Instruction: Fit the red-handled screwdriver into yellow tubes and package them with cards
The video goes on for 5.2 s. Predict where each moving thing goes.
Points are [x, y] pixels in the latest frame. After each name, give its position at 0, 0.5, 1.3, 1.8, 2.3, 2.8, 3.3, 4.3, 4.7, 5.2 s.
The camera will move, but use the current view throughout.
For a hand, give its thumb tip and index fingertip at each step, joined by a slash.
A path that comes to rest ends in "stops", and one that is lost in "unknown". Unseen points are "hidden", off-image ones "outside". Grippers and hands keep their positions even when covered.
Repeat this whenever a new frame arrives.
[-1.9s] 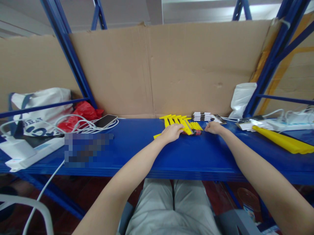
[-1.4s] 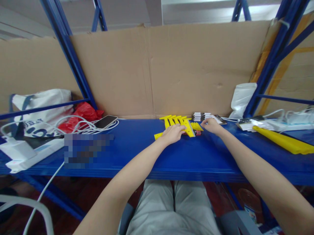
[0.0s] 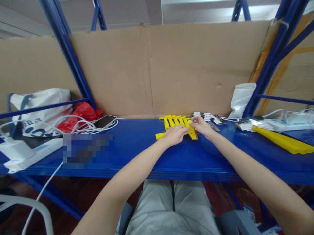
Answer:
yellow T-shaped scraper with tube handle: [174, 134] [171, 131] [170, 131] [167, 123] [165, 126] [166, 130] [167, 131] [168, 132] stops
left hand: [187, 133]/[189, 131] [182, 129]/[183, 126] [177, 129]/[182, 119] [172, 121]/[173, 111] [170, 119]/[170, 118] [174, 123]/[172, 121] [175, 124]/[173, 122] [175, 125]/[174, 122] [175, 125]/[174, 123] [176, 127]/[175, 125]
right hand: [190, 123]/[191, 120] [187, 125]/[188, 128] [185, 124]/[188, 128] [211, 122]/[211, 123] [212, 126]/[211, 128] [209, 127]/[209, 127] [207, 126]/[208, 127] [203, 124]/[202, 125] [204, 126]/[202, 127] [202, 122]/[199, 121]

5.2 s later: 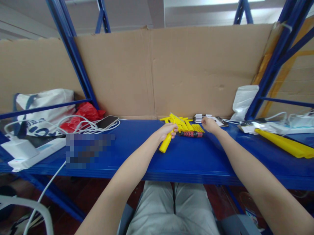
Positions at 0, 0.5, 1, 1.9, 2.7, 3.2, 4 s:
red-handled screwdriver: [189, 134] [189, 134] [189, 134] [188, 134] [196, 119] [197, 113] [197, 113]
right hand: [204, 124]/[201, 123] [185, 124]/[187, 121] [184, 125]/[186, 122] [194, 140]/[199, 137] [205, 104]/[210, 110] [213, 99]/[216, 105] [212, 101]/[215, 105]

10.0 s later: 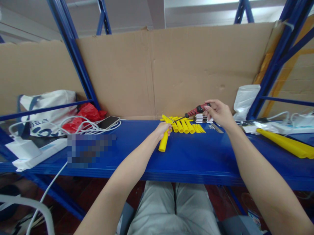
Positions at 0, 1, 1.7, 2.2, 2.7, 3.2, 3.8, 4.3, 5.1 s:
right hand: [203, 107]/[204, 103] [203, 109]/[204, 105] [203, 104]/[209, 107] [206, 105]/[206, 106] [206, 104]/[208, 106] [205, 108]/[208, 106] [206, 102]/[207, 107] [207, 102]/[211, 112] [208, 102]/[212, 108]

